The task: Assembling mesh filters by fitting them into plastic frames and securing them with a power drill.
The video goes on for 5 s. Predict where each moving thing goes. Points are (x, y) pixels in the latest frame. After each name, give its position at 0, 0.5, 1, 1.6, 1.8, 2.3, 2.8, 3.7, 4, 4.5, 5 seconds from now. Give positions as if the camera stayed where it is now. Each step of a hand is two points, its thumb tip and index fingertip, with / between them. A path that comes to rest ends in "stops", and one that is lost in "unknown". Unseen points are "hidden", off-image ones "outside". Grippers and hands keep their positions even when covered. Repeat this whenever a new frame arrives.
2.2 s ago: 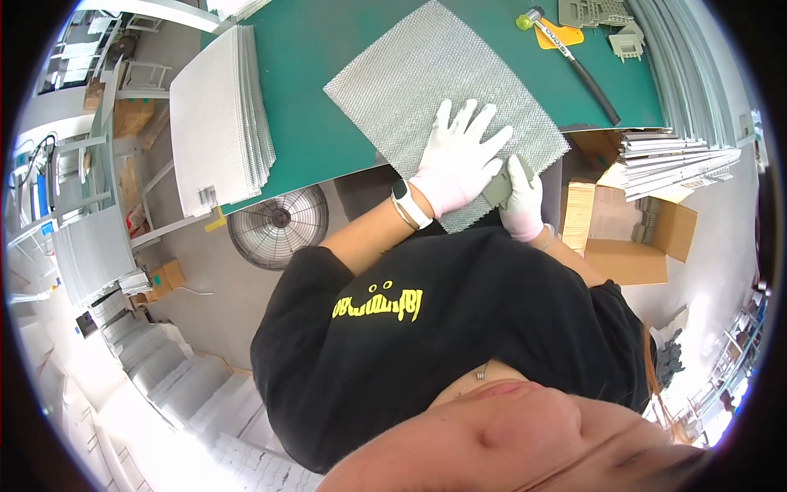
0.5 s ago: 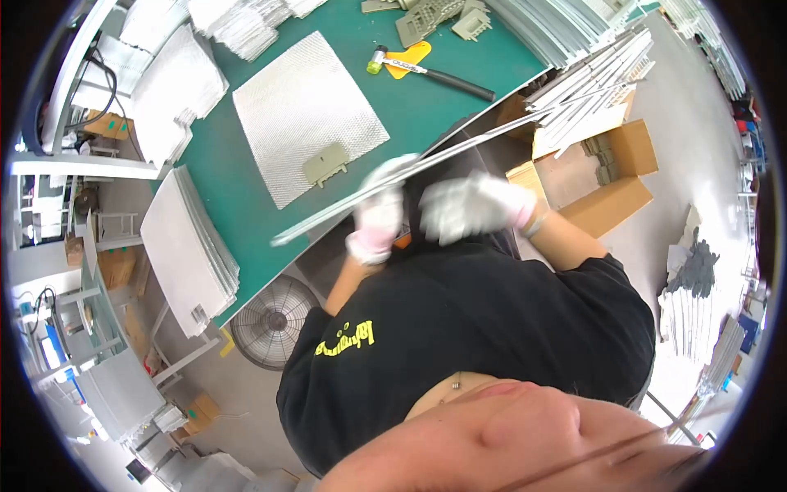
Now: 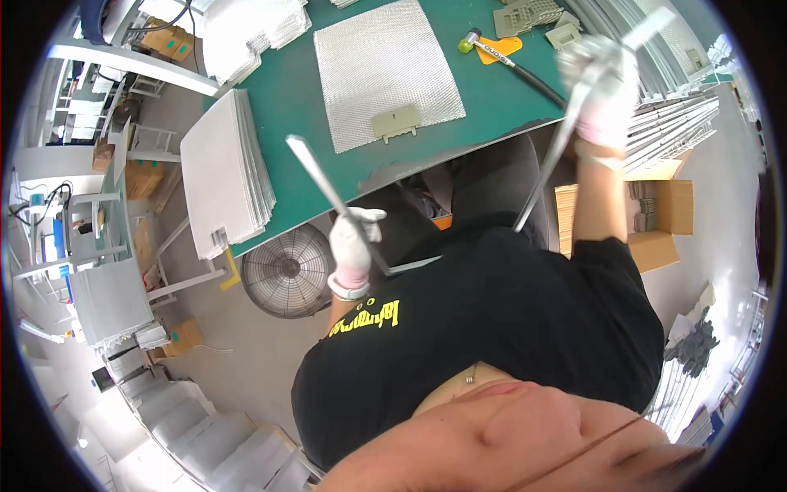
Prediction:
silver mesh filter panel: (387, 71) (387, 71) (396, 71) (396, 64) (401, 62) (396, 66) (387, 75) (420, 62) (377, 71) (214, 63) outside
gray-green plastic latch handle: (396, 122) (396, 122) (406, 115) (401, 106) (404, 105) (402, 103) (408, 125) (440, 118) (421, 169) (298, 155) (355, 41)
bendable silver frame strip: (551, 160) (489, 166) (499, 150) (498, 147) (501, 152) (499, 153) (506, 154) (538, 184) (532, 186) (460, 148) (469, 78)
left hand: (342, 216)/(370, 216) (436, 170)/(455, 160) (458, 94)/(471, 94) (468, 92)/(471, 86) (463, 85)/(467, 77) (463, 82)/(467, 81) (431, 151)/(445, 129) (357, 141)/(347, 121) (319, 216)/(317, 193) (198, 241)/(186, 202) (261, 99)/(250, 97)
right hand: (618, 41)/(594, 44) (463, 107)/(447, 116) (491, 130)/(487, 102) (489, 136)/(487, 108) (495, 139)/(489, 111) (494, 139)/(485, 110) (453, 92)/(452, 90) (521, 95)/(509, 74) (515, 129)/(500, 98) (421, 71)/(397, 33) outside/(496, 20)

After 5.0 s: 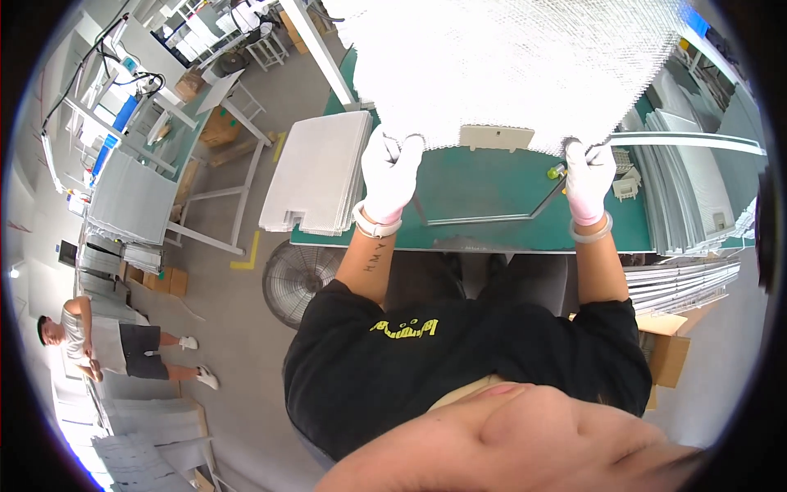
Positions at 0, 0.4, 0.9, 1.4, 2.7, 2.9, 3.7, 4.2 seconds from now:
silver mesh filter panel: (498, 61) (485, 92) (483, 137) (486, 173) (488, 303) (488, 281) (493, 171) (477, 171)
gray-green plastic latch handle: (497, 138) (483, 184) (482, 199) (481, 205) hidden hidden hidden (475, 199)
bendable silver frame strip: (553, 194) (570, 160) (559, 184) (556, 185) (565, 255) (567, 239) (588, 152) (556, 171)
left hand: (415, 139)/(408, 133) (429, 186)/(424, 167) (423, 174)/(415, 175) (388, 172)/(384, 145) (506, 242)/(517, 233) (491, 220)/(495, 224) (407, 181)/(399, 171) (413, 163)/(413, 147)
right hand: (566, 137)/(582, 160) (539, 176)/(539, 157) (567, 154)/(569, 154) (596, 143)/(589, 126) (593, 312)/(596, 290) (593, 307)/(594, 276) (573, 177)/(637, 127) (566, 147)/(541, 110)

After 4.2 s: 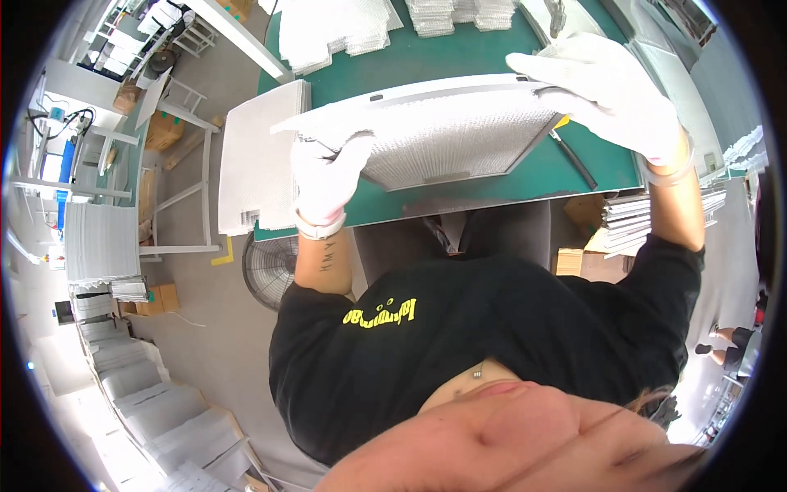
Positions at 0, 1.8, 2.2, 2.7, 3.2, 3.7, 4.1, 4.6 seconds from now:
silver mesh filter panel: (443, 138) (437, 139) (431, 98) (493, 126) (446, 99) (435, 106) stops
gray-green plastic latch handle: (445, 177) (462, 178) (450, 173) (432, 153) (410, 129) (384, 103) (374, 101) (369, 97)
bendable silver frame strip: (541, 133) (535, 156) (516, 99) (544, 139) (553, 130) (546, 129) (550, 118) (555, 120)
mallet with yellow tip and black grip: (562, 145) (562, 145) (562, 145) (583, 138) (626, 176) (576, 165) (618, 153) (623, 146)
left hand: (363, 140)/(359, 121) (321, 119)/(305, 104) (283, 81)/(261, 63) (518, 106)/(545, 103) (543, 100)/(549, 84) (537, 105)/(542, 91) (557, 124)/(545, 103) (558, 111)/(555, 73)
right hand: (552, 102)/(518, 58) (494, 102)/(453, 69) (582, 137)/(586, 120) (571, 169)/(580, 150) (597, 189)/(620, 172) (543, 194)/(561, 162) (600, 180)/(614, 148) (642, 199)/(630, 156)

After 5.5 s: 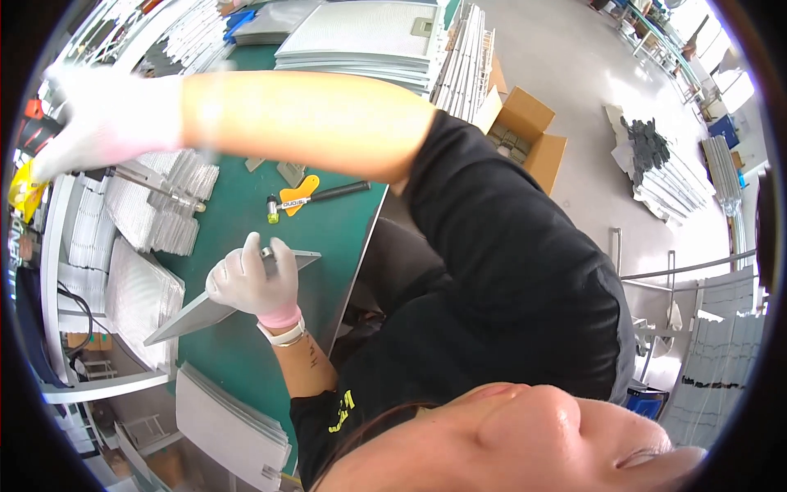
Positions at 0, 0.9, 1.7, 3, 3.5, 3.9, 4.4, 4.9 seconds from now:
silver mesh filter panel: (215, 305) (208, 300) hidden (292, 344) (310, 336) (348, 337) (363, 345) (365, 344)
bendable silver frame strip: (301, 255) (288, 250) hidden (287, 298) (307, 285) (321, 305) (341, 335) (344, 334)
orange power drill with gray screw feeder: (55, 133) (130, 212) (137, 221) (94, 240) (89, 216) (141, 222) (225, 311) (229, 298)
left hand: (265, 240)/(257, 236) (265, 213)/(258, 224) (274, 216)/(265, 220) (326, 386)/(313, 382) (246, 332)/(235, 335) (299, 336)/(296, 340) (338, 353)/(321, 355) (343, 350)/(325, 348)

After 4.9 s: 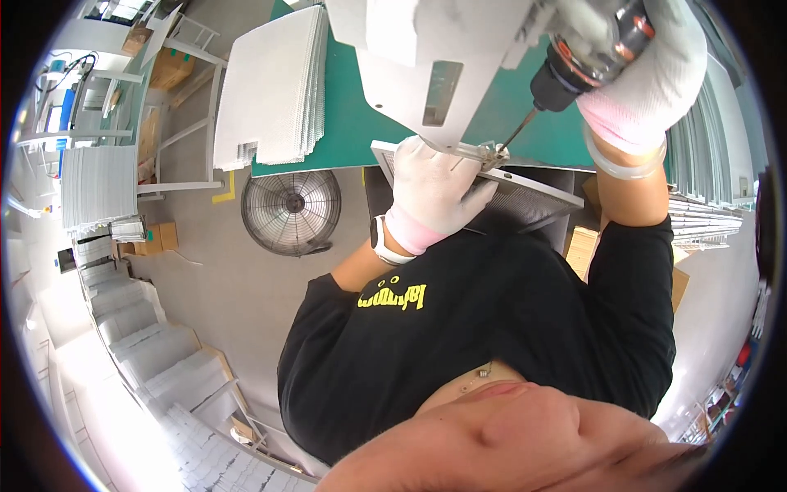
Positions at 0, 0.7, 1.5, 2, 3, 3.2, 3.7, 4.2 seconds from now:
silver mesh filter panel: (507, 207) (510, 211) (506, 210) (514, 193) (519, 221) (519, 218) (521, 208) (528, 196)
bendable silver frame strip: (510, 178) (512, 189) (507, 186) (509, 156) (536, 208) (533, 202) (522, 183) (533, 159)
orange power drill with gray screw feeder: (596, 43) (565, 53) (656, 15) (648, 27) (632, 49) (630, 61) (624, 32) hidden
left hand: (486, 182)/(485, 159) (490, 189)/(501, 155) (484, 183)/(488, 170) (493, 173)/(479, 111) (497, 200)/(502, 179) (502, 199)/(500, 183) (497, 186)/(505, 157) (538, 164)/(533, 134)
right hand: outside (608, 11)/outside unknown

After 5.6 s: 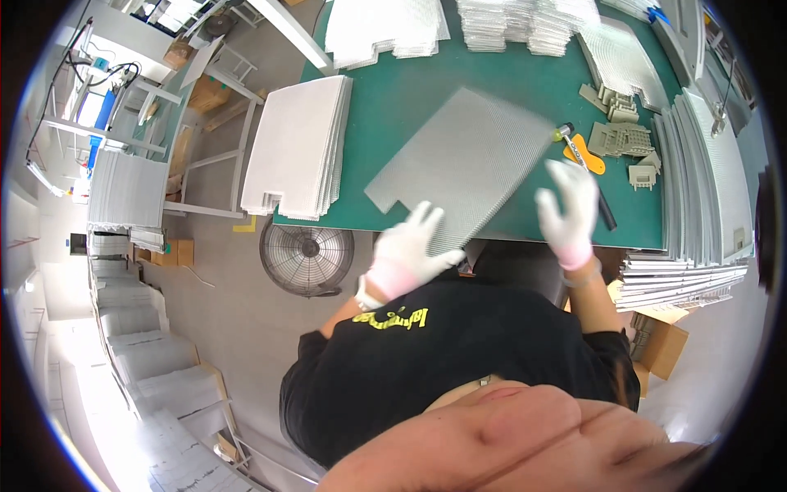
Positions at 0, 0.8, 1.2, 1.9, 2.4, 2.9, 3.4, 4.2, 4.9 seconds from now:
notched fine mesh sheet: (465, 170) (462, 161) (462, 161) (465, 167) (463, 164) (475, 155) stops
notched silver mesh sheet: (384, 27) (381, 18) (402, 124) (462, 161) (463, 160) (475, 152) stops
notched coarse mesh sheet: (529, 12) (529, 12) (529, 12) (529, 12) (529, 12) (529, 12) (529, 12) (541, 26) (549, 17)
left hand: (454, 255)/(435, 208) (345, 36)/(333, 43) (365, 193)/(359, 158) (426, 203)/(403, 175) (426, 202)/(403, 175) (427, 197)/(426, 165) (465, 103)/(457, 61) (496, 33)/(481, 33) (495, 4)/(490, 2)
right hand: (550, 194)/(552, 167) (434, 21)/(435, 5) (496, 181)/(497, 131) (516, 217)/(522, 190) (511, 216)/(519, 191) (599, 27)/(598, 21) outside (634, 37)/(620, 9) outside

